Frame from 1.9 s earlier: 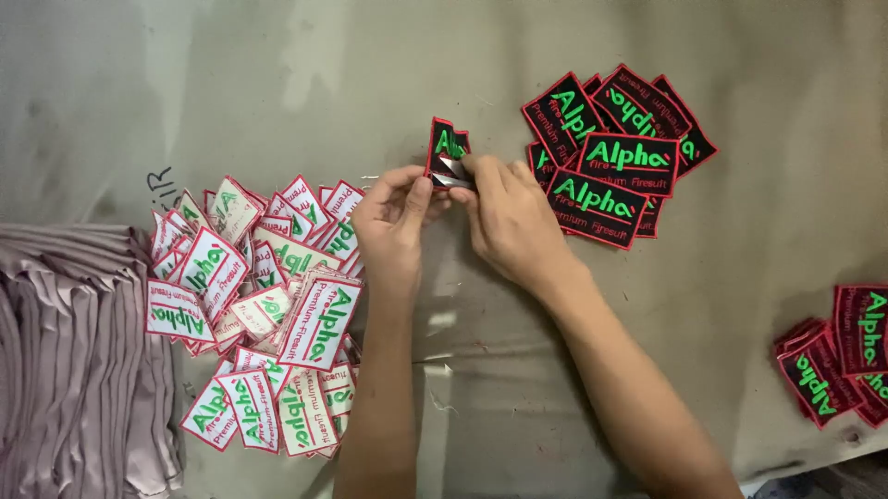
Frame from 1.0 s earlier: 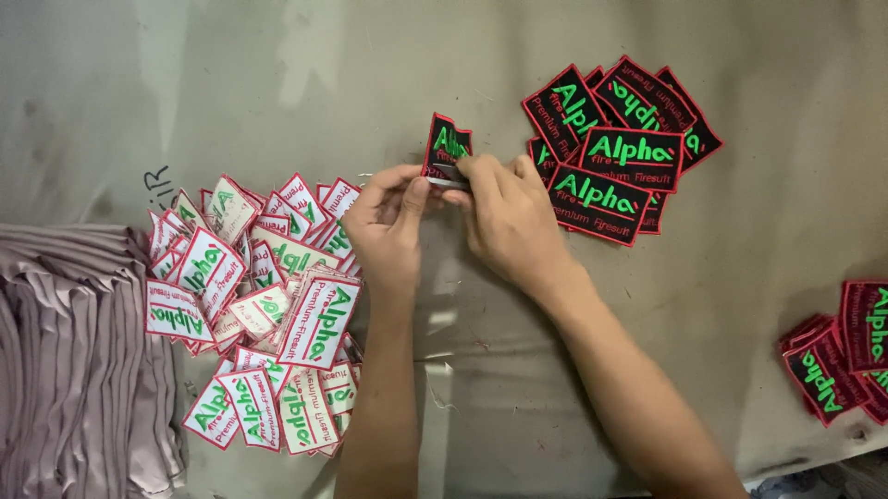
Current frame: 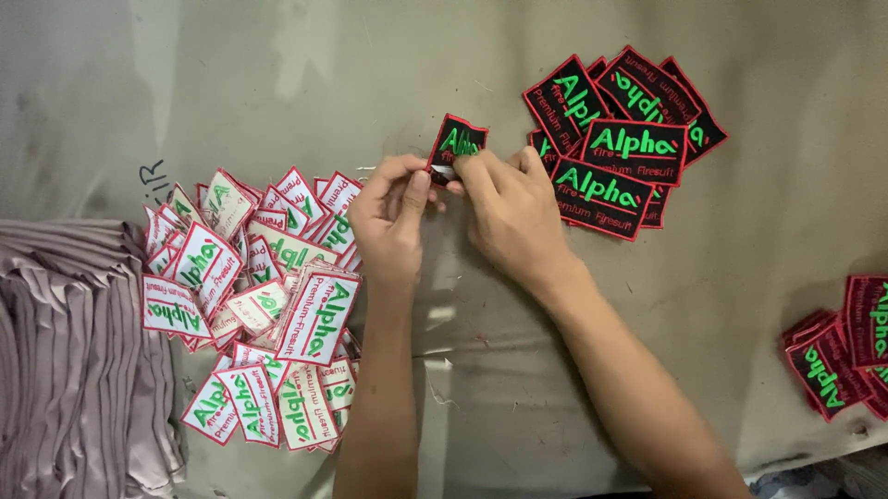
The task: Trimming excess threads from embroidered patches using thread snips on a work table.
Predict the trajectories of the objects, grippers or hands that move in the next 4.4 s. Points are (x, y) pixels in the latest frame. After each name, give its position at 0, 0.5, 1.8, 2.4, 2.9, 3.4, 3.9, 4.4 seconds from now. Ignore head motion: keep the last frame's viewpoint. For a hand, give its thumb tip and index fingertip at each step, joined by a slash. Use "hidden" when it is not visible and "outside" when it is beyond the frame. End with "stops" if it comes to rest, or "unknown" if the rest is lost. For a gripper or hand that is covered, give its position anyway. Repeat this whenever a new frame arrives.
black Alpha patch with red border: (454, 147) (455, 150) (453, 157) (452, 160) (415, 122) (415, 147) (415, 134) (419, 133)
metal thread snips: (445, 172) (447, 174) (448, 174) (451, 171) (468, 155) (446, 168) (448, 166) (456, 164)
left hand: (421, 174)/(431, 168) (422, 174)/(430, 169) (422, 176)/(433, 172) (420, 177)/(431, 172) (373, 170)/(385, 152) (406, 171)/(393, 157) (406, 170)/(419, 178) (423, 173)/(428, 181)
right hand: (448, 178)/(457, 178) (444, 184)/(456, 172) (453, 180)/(460, 165) (454, 172)/(464, 169) (456, 170)/(474, 140) (442, 179)/(453, 160) (439, 183)/(452, 161) (442, 179)/(461, 158)

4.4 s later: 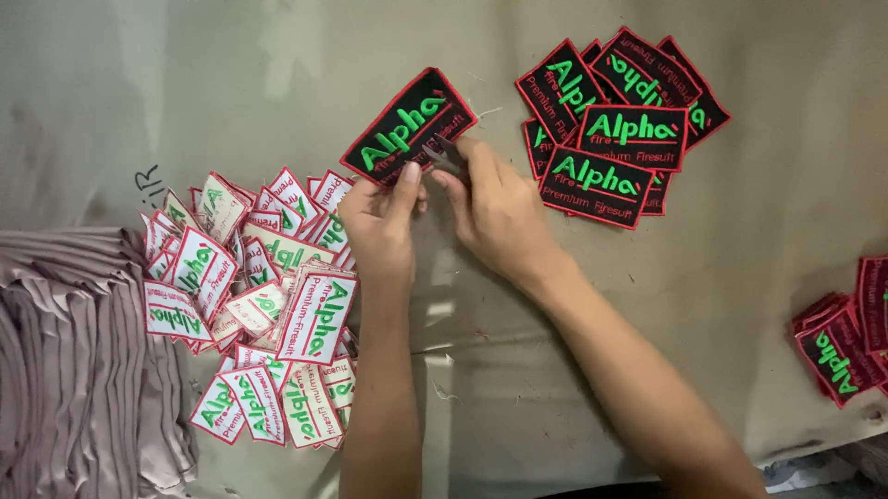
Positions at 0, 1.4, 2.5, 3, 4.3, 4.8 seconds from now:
black Alpha patch with red border: (409, 128) (412, 119) (422, 110) stops
left hand: (415, 169)/(421, 176) (400, 165)/(423, 187) (409, 161)/(411, 156) (413, 166)/(417, 163) (414, 167)/(411, 155) (417, 169)/(419, 168)

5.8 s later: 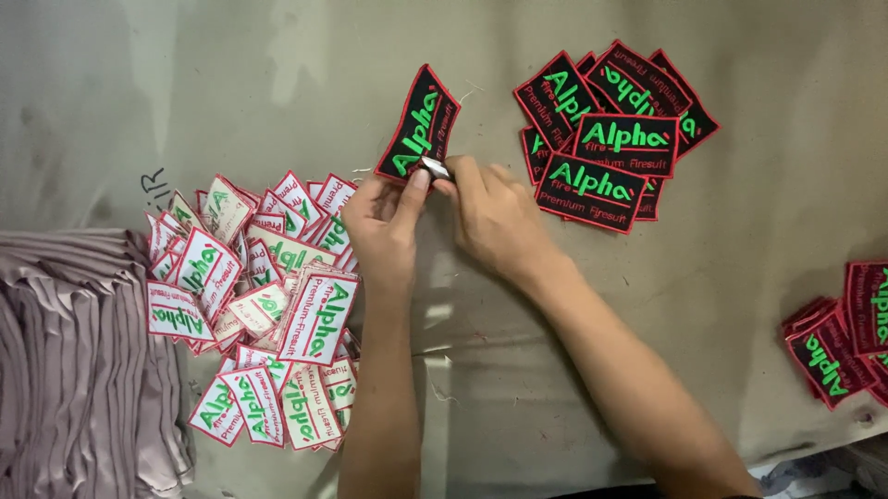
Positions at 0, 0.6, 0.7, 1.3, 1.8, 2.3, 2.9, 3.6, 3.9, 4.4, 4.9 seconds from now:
black Alpha patch with red border: (419, 128) (423, 148) (419, 144) (375, 121) (379, 118) (386, 122) (364, 116) (369, 116) (381, 114) (381, 116) (377, 122)
metal thread snips: (437, 169) (510, 147) (508, 147) (467, 159) (453, 158) (450, 158) (443, 167) (433, 171) (437, 168) (451, 158) (452, 160)
left hand: (424, 173)/(422, 168) (404, 176)/(405, 169) (394, 173)/(395, 166) (401, 167)/(408, 171) (403, 166)/(416, 173) (405, 167)/(418, 172) (389, 165)/(403, 173) (395, 165)/(409, 173) (403, 164)/(417, 181) (403, 166)/(416, 178) (403, 168)/(412, 170)
right hand: (438, 183)/(447, 174) (470, 143)/(474, 149) (474, 142)/(474, 152) (445, 174)/(466, 147) (446, 170)/(454, 146) (443, 172)/(453, 146) (440, 184)/(450, 159) (436, 182)/(444, 173) (435, 182)/(445, 162) (447, 169)/(462, 157) (444, 169)/(459, 152)

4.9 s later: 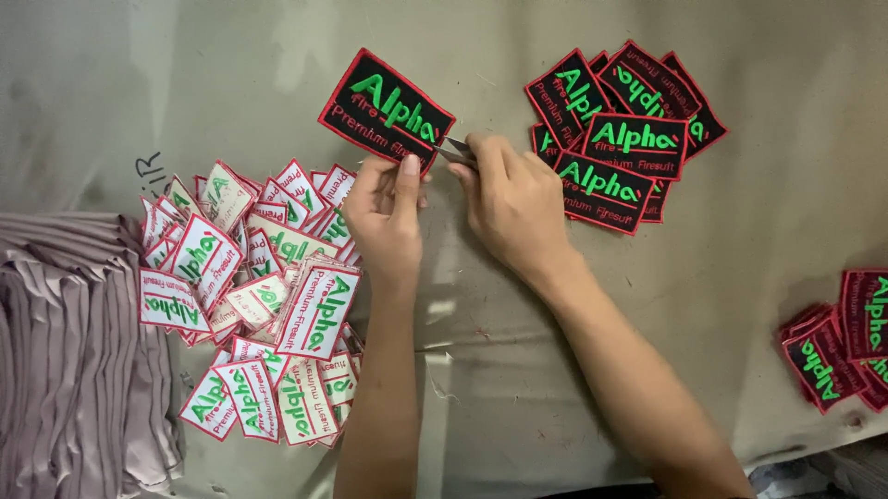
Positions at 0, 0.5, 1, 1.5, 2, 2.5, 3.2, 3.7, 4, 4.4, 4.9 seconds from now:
black Alpha patch with red border: (386, 112) (393, 120) (390, 115) (388, 117) (392, 119) (384, 119) (383, 118) (384, 154) (381, 164) (372, 161) (372, 162)
metal thread snips: (461, 154) (456, 153) (448, 161) (460, 152) (461, 149) (459, 153) (471, 147) (452, 158) (448, 159) (459, 158) (444, 166)
left hand: (411, 161)/(419, 163) (421, 164)/(425, 164) (416, 165)/(419, 158) (413, 163)/(416, 162) (417, 166)/(420, 165) (411, 165)/(414, 162) (410, 165)/(416, 162) (434, 174)/(413, 156) (433, 181)/(391, 152) (422, 179)/(392, 159) (417, 183)/(391, 161)
right hand: (452, 163)/(468, 146) (453, 166)/(464, 155) (445, 177)/(456, 159) (453, 164)/(469, 151) (453, 163)/(473, 149) (453, 166)/(471, 150) (463, 162)/(476, 146) (448, 173)/(457, 155) (443, 174)/(453, 160) (460, 170)/(460, 159) (443, 175)/(450, 163)

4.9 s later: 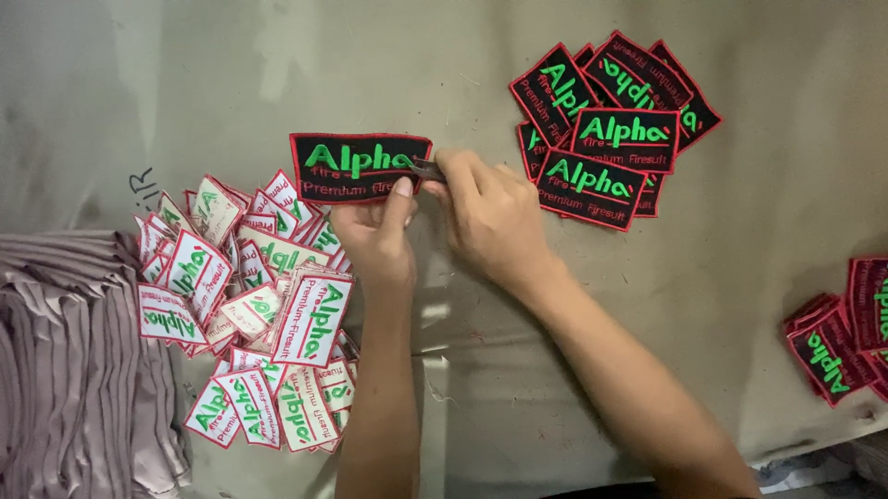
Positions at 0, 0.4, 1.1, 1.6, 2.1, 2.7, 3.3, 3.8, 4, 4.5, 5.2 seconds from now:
black Alpha patch with red border: (361, 168) (361, 166) (355, 164) (361, 166) (385, 165) (411, 189) (396, 167) (387, 165) (385, 166) stops
metal thread snips: (429, 171) (429, 167) (427, 167) (427, 165) (480, 179) (482, 171) (503, 161) (436, 165) (435, 166) stops
left hand: (407, 186)/(380, 166) (408, 187)/(379, 162) (404, 185)/(382, 169) (406, 184)/(378, 169) (433, 184)/(407, 161) (438, 178)/(402, 155) (371, 154)/(391, 177) (362, 157)/(383, 163) (370, 161)/(383, 167) (403, 166)/(389, 174) (402, 166)/(387, 173)
right hand: (427, 180)/(435, 166) (432, 171)/(438, 170) (426, 178)/(436, 164) (431, 173)/(437, 164) (420, 181)/(452, 140) (459, 157)/(457, 178) (490, 156)/(500, 129) (425, 180)/(441, 158) (425, 183)/(439, 160) (426, 185)/(438, 163) (426, 184)/(438, 168)

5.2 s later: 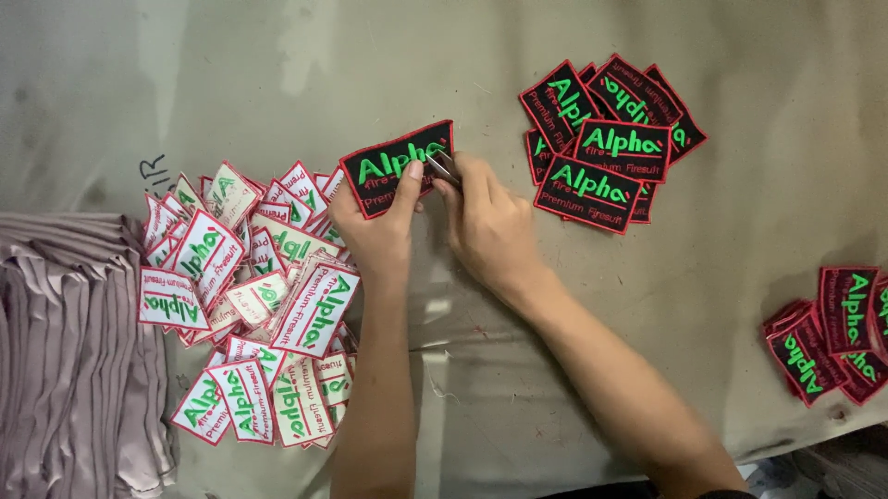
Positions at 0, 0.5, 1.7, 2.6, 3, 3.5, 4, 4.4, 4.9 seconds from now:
black Alpha patch with red border: (398, 168) (401, 170) (399, 169) (398, 169) (400, 172) (401, 173) (400, 169) (401, 169) (415, 156)
left hand: (417, 163)/(401, 169) (426, 164)/(410, 173) (427, 164)/(407, 166) (422, 165)/(402, 165) (421, 164)/(403, 166) (426, 168)/(408, 169) (424, 166)/(408, 165) (428, 164)/(409, 162) (399, 162)/(407, 161)

